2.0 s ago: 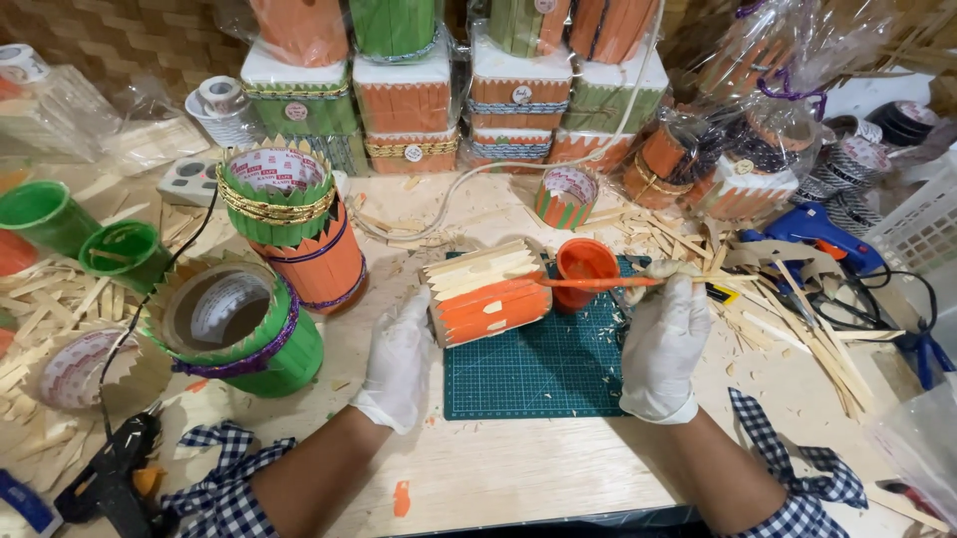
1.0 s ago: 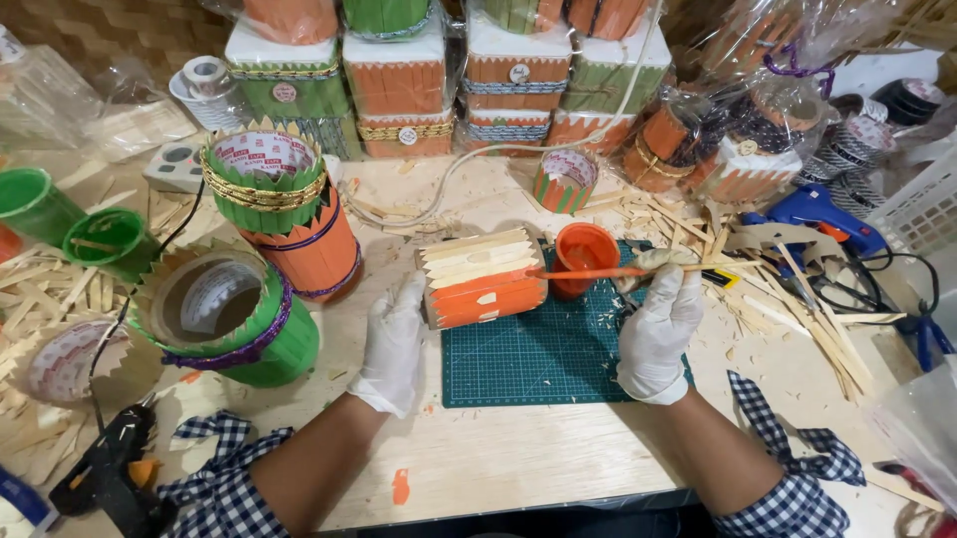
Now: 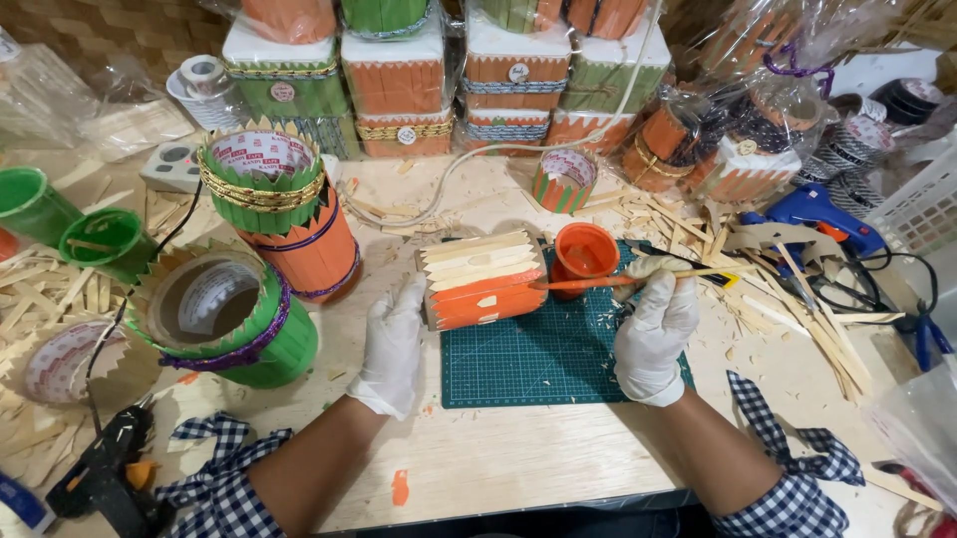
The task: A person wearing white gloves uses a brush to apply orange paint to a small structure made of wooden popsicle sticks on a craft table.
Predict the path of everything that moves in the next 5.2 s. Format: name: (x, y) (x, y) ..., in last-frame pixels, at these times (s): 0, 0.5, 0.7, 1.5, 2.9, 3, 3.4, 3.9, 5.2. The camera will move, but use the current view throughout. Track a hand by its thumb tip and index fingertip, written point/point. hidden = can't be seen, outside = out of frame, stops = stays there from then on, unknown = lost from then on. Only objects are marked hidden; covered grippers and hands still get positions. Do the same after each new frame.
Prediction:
orange-stained paintbrush: (631, 278) (633, 279) (631, 281) (660, 221) (673, 220) (675, 219) (642, 227) (667, 221) (598, 254)
left hand: (433, 264)/(433, 294) (431, 258)/(432, 281) (430, 257)/(433, 276) (420, 289)/(429, 273) (427, 290)/(444, 310) (428, 290)/(452, 297) (426, 291)/(442, 276) (429, 288)/(457, 278) (432, 291)/(440, 310)
right hand: (667, 267)/(633, 276) (667, 269)/(634, 279) (685, 271)/(651, 276) (664, 210)/(645, 218) (698, 203)/(679, 226) (702, 203)/(680, 216) (636, 220)/(626, 244) (689, 205)/(671, 216) (635, 231)/(608, 244)

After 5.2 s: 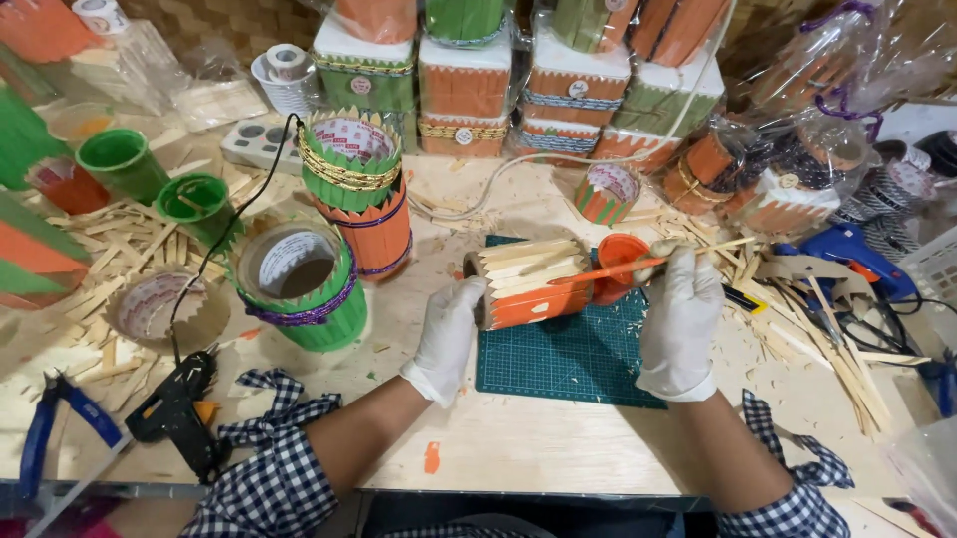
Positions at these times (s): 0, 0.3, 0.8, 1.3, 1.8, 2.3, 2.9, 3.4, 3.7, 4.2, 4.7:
orange-stained paintbrush: (646, 262) (619, 282) (605, 282) (613, 288) (635, 287) (598, 295) stops
right hand: (684, 244)/(656, 253) (646, 265)/(616, 273) (637, 267)/(610, 277) (638, 276)/(613, 283) (670, 277)/(639, 284) (631, 285)/(606, 292) (630, 292)/(609, 295) stops

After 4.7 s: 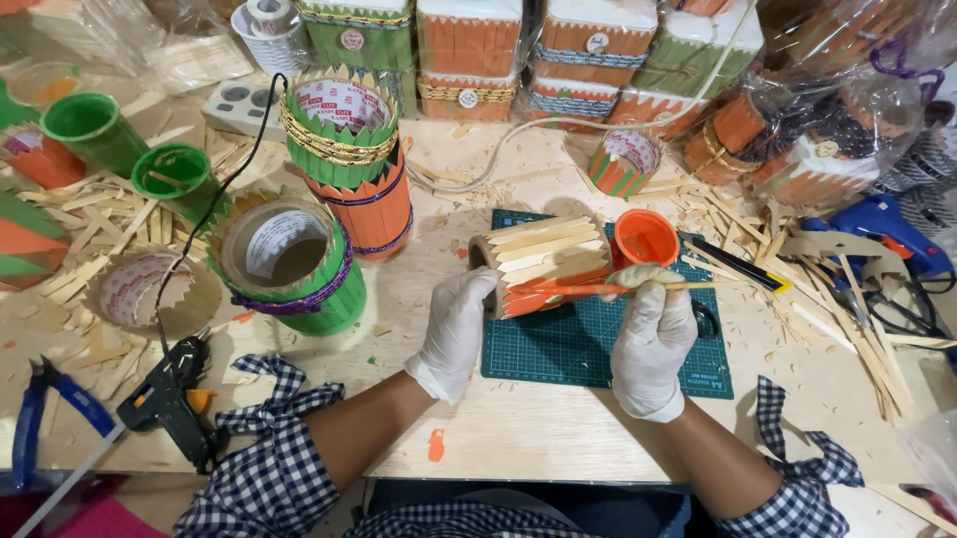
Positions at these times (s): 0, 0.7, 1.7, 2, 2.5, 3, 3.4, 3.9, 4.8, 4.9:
orange-stained paintbrush: (613, 288) (610, 288) (648, 284) (635, 289) (628, 287) (646, 287) (632, 290) (643, 289) (670, 282) (673, 285)
right hand: (649, 281)/(628, 283) (654, 279)/(630, 285) (678, 275)/(654, 280) (662, 283)/(641, 285) (657, 282)/(635, 285) (671, 282)/(647, 284) (658, 285)/(636, 288) (672, 286)/(646, 289) (705, 279)/(675, 281) (712, 281)/(682, 284)

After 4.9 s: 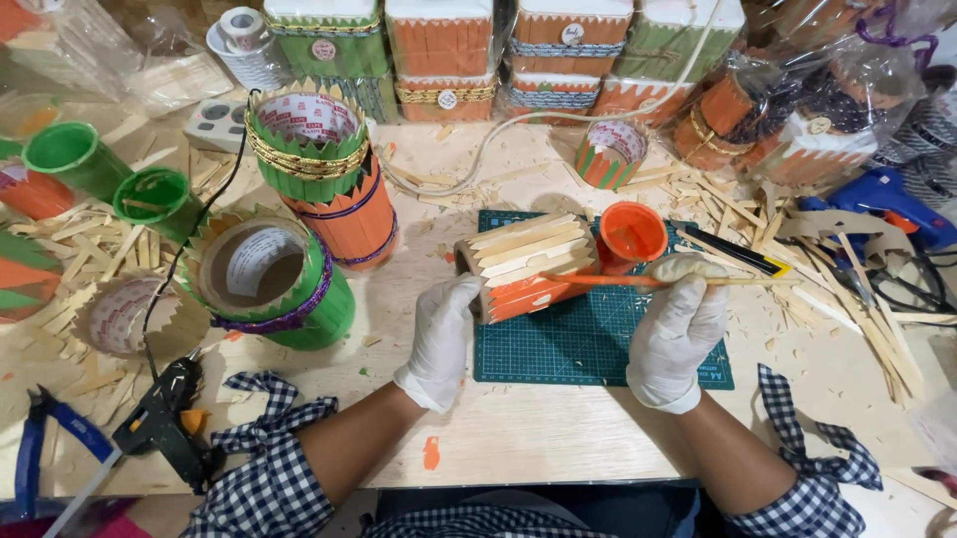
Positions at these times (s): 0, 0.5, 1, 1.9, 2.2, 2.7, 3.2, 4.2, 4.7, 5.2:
orange-stained paintbrush: (658, 279) (648, 280) (669, 277) (661, 280) (676, 282) (782, 258) (744, 219) (719, 204) (763, 198) (681, 246)
left hand: (480, 276)/(487, 300) (477, 280)/(482, 305) (488, 272)/(492, 299) (483, 274)/(491, 298) (489, 272)/(495, 298) (469, 266)/(472, 291) (470, 268)/(499, 255) (476, 269)/(480, 302) (479, 267)/(504, 275) (475, 260)/(478, 292)
right hand: (697, 274)/(667, 278) (667, 273)/(641, 279) (683, 268)/(654, 275) (688, 273)/(658, 279) (708, 274)/(675, 276) (828, 254)/(790, 251) (761, 212)/(736, 207) (726, 202)/(718, 204) (796, 183)/(771, 189) (710, 237)/(689, 235)

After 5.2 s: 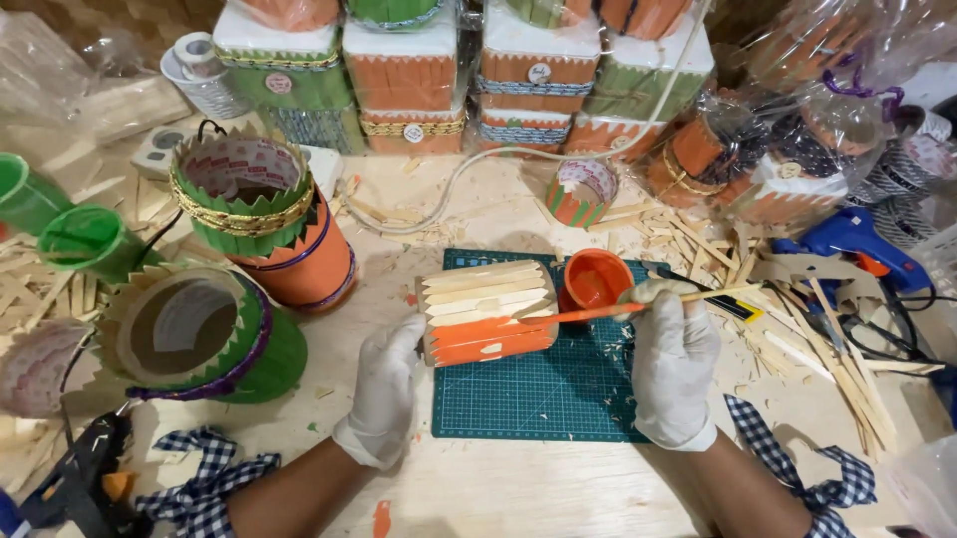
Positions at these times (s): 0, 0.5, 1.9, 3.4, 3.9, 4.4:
orange-stained paintbrush: (637, 306) (645, 311) (623, 330) (601, 342) (675, 327) (675, 331)
left hand: (419, 319)/(419, 356) (417, 320)/(446, 337) (419, 322)/(424, 360) (419, 324)/(451, 329) (422, 322)/(459, 314) (421, 323)/(458, 342)
right hand: (667, 298)/(645, 296) (667, 307)/(651, 300) (644, 330)/(622, 325) (619, 345)/(605, 335) (694, 322)/(685, 316) (696, 326)/(677, 321)

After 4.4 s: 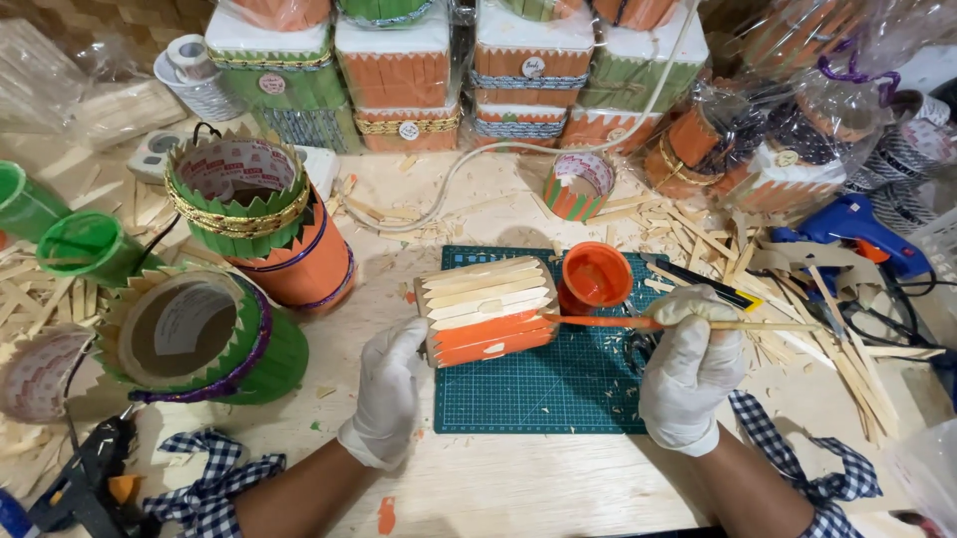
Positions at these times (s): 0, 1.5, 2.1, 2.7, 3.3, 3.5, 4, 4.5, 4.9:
orange-stained paintbrush: (673, 323) (675, 321) (673, 318) (690, 329) (678, 325) (689, 333) (684, 331) (725, 298) (677, 301)
left hand: (420, 321)/(457, 339) (417, 320)/(423, 359) (418, 320)/(455, 326) (416, 316)/(458, 305) (417, 318)/(454, 322) (417, 319)/(457, 315) (418, 319)/(454, 309) (420, 320)/(433, 356) (419, 319)/(458, 317)
right hand: (694, 318)/(675, 313) (693, 318)/(673, 315) (687, 314)/(665, 308) (703, 327)/(683, 325) (691, 327)/(669, 321) (700, 331)/(678, 324) (689, 330)/(669, 323) (748, 303)/(737, 283) (680, 308)/(673, 293)

